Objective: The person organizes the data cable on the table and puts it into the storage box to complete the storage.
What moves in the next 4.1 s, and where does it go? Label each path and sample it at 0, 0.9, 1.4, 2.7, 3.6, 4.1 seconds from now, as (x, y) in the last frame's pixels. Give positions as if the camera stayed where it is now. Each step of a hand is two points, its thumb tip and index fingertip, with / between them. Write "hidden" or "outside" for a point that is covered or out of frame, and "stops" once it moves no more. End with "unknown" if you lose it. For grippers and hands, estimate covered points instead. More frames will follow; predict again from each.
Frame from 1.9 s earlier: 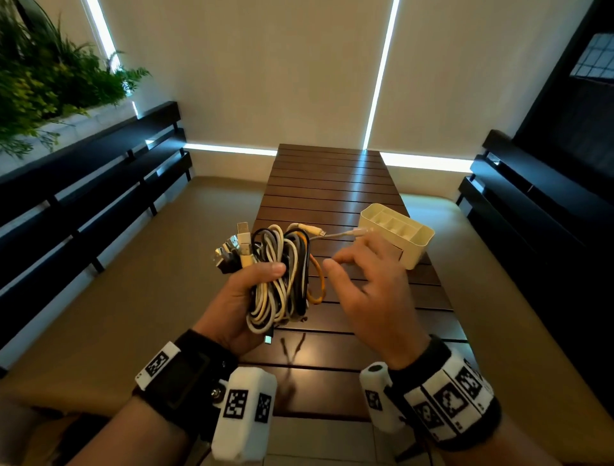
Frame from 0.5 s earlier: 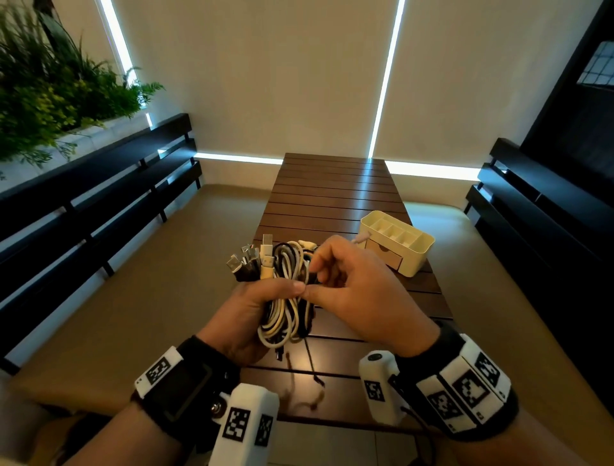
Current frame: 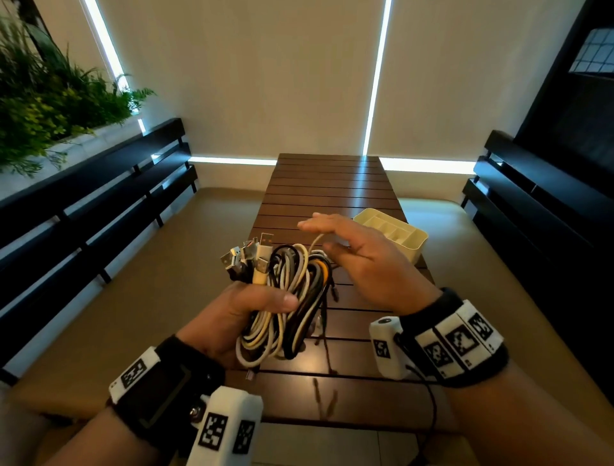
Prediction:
bundle of coiled data cables: (284, 296) (281, 274) (285, 263) (265, 249) (261, 246) (264, 258)
left hand: (300, 310)/(317, 287) (295, 276)/(312, 259) (301, 263)/(313, 251) (279, 240)/(293, 237) (278, 248)/(283, 234) (277, 256)/(289, 241)
right hand: (326, 244)/(301, 225) (317, 237)/(304, 244) (312, 221)/(302, 210) (307, 235)/(301, 222) (310, 249)/(280, 271) (312, 245)/(334, 226)

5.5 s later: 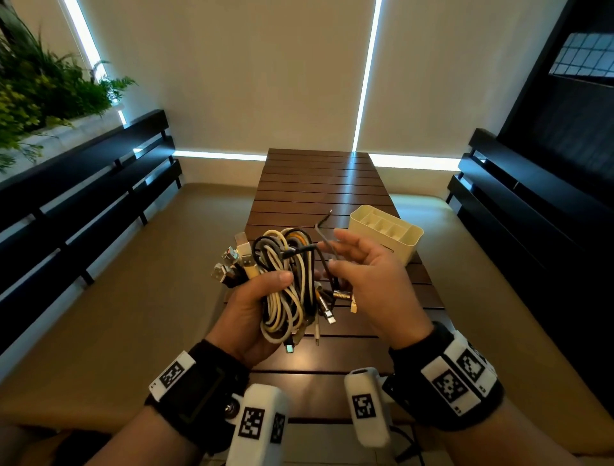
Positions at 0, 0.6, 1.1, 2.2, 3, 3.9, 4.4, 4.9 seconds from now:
bundle of coiled data cables: (283, 281) (289, 284) (288, 275) (292, 279) (298, 285) (287, 280) (283, 271) (294, 278)
left hand: (296, 281)/(319, 271) (304, 285)/(316, 268) (303, 271)/(315, 255) (306, 276)/(319, 260) (317, 277)/(318, 258) (298, 279)/(315, 266) (296, 270)/(311, 256) (306, 269)/(317, 256)
right hand: (332, 262)/(333, 229) (339, 251)/(343, 243) (328, 259)/(321, 242) (325, 265)/(326, 257) (321, 267)/(349, 266) (321, 254)/(307, 231) (332, 251)/(318, 242) (318, 254)/(318, 250)

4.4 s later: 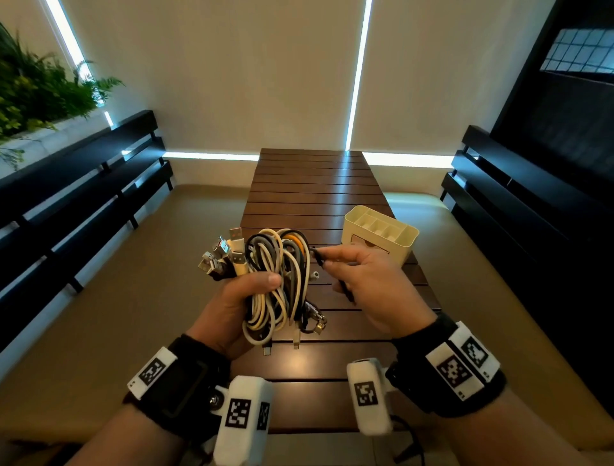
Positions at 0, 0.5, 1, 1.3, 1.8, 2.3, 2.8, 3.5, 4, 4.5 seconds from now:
bundle of coiled data cables: (274, 282) (286, 290) (295, 283) (287, 279) (298, 269) (304, 270) (316, 274) (324, 277) (292, 305) (276, 317)
pale yellow compartment storage box: (381, 233) (381, 233) (381, 233) (381, 233) (381, 233) (381, 233) (386, 231) (364, 262) (343, 288) (340, 296)
small pink drawer: (367, 244) (367, 244) (367, 244) (367, 244) (367, 244) (367, 244) (367, 244) (352, 286) (330, 320) (325, 327)
left hand: (287, 284)/(303, 266) (298, 283)/(310, 265) (309, 279)/(320, 264) (296, 277)/(308, 263) (316, 263)/(318, 250) (315, 268)/(319, 262) (324, 271)/(328, 264) (338, 275)/(338, 268) (304, 300)/(301, 294) (284, 315)/(288, 302)
right hand: (325, 259)/(310, 250) (311, 263)/(311, 259) (323, 264)/(334, 250) (332, 246)/(334, 239) (313, 259)/(316, 256) (340, 245)/(336, 240) (397, 247)/(400, 239) (382, 281)/(382, 287) (340, 317)/(342, 278) (337, 325)/(327, 288)

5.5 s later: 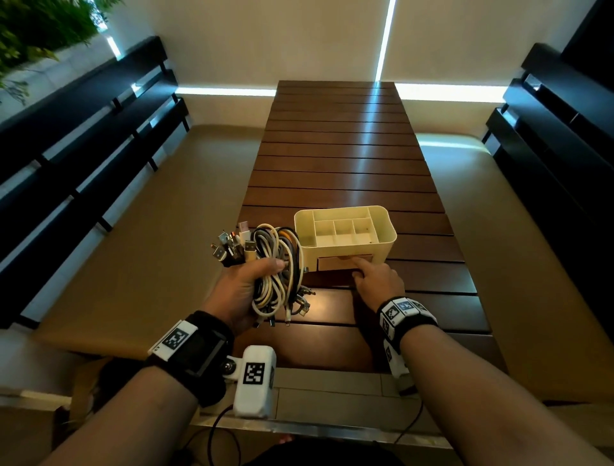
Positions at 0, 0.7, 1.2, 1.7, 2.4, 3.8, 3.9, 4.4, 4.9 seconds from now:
bundle of coiled data cables: (272, 269) (266, 265) (272, 267) (266, 270) (261, 270) (257, 264) (258, 264) (262, 265) (261, 268)
pale yellow compartment storage box: (344, 236) (341, 238) (328, 244) (328, 244) (328, 244) (325, 241) (326, 241) (328, 243) (344, 235)
small pink drawer: (342, 263) (332, 272) (335, 281) (332, 286) (328, 283) (327, 292) (327, 292) (329, 294) (326, 284)
left hand: (280, 264)/(287, 251) (274, 262)/(280, 250) (279, 265)/(288, 255) (273, 268)/(281, 259) (271, 269)/(277, 258) (266, 260)/(273, 254) (266, 262)/(272, 255) (273, 263)/(278, 253) (273, 266)/(276, 257)
right hand: (355, 272)/(351, 260) (342, 276)/(338, 271) (352, 282)/(351, 278) (342, 305)/(350, 306) (345, 300)/(351, 297) (342, 315)/(340, 291) (345, 310)/(344, 299) (351, 309)/(355, 312) (341, 275)/(349, 272)

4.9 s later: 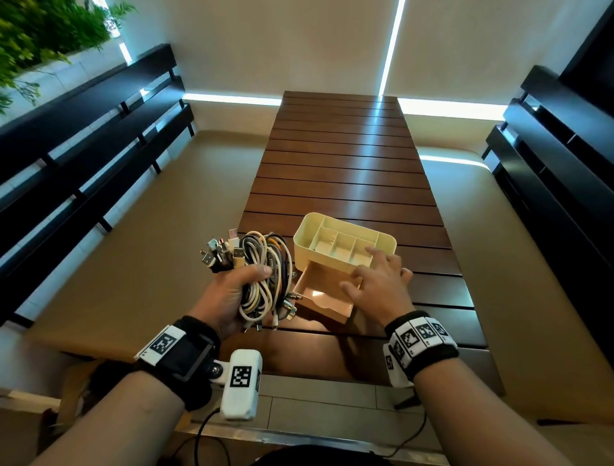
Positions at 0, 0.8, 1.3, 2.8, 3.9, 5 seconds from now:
bundle of coiled data cables: (261, 275) (345, 269) (353, 294) (339, 296) (332, 284) (327, 284)
small pink drawer: (324, 293) (336, 310) (345, 315) (333, 292) (333, 292) (328, 288)
left hand: (273, 273)/(276, 264) (348, 293)/(349, 245) (347, 301)/(355, 266) (329, 313)/(341, 277) (327, 308)/(333, 283) (313, 289)/(310, 290)
right hand: (339, 285)/(348, 282) (348, 317)/(345, 316) (353, 320)/(347, 315) (346, 287)/(347, 277) (336, 292)/(341, 274) (321, 295)/(343, 271)

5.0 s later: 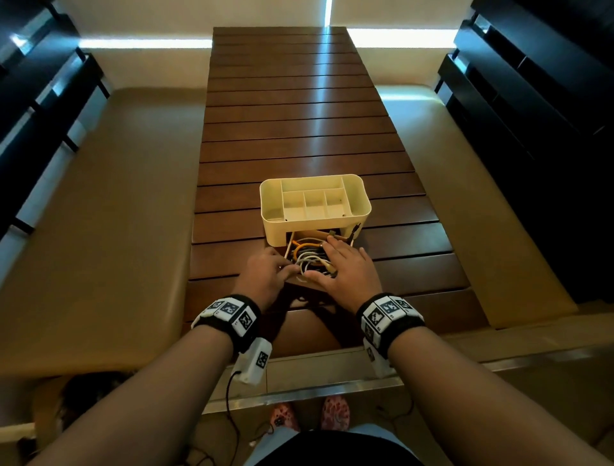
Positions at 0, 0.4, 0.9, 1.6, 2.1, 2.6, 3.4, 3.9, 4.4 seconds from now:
bundle of coiled data cables: (311, 257) (310, 252) (312, 245) (314, 251) (320, 240) (318, 244) (334, 254) (324, 248) (330, 255)
left hand: (296, 265)/(293, 266) (300, 261)/(293, 265) (321, 297)/(311, 247) (320, 283)/(310, 244) (329, 268)/(332, 236) (331, 266)/(331, 238) (333, 268)/(326, 238) (331, 264)/(336, 243) (329, 265)/(331, 229)
right hand: (307, 270)/(325, 239) (307, 267)/(323, 238) (316, 261)/(321, 238) (326, 269)/(326, 248) (334, 263)/(329, 239) (333, 253)/(332, 234) (340, 274)/(341, 268) (332, 265)/(330, 264) (328, 276)/(332, 268)

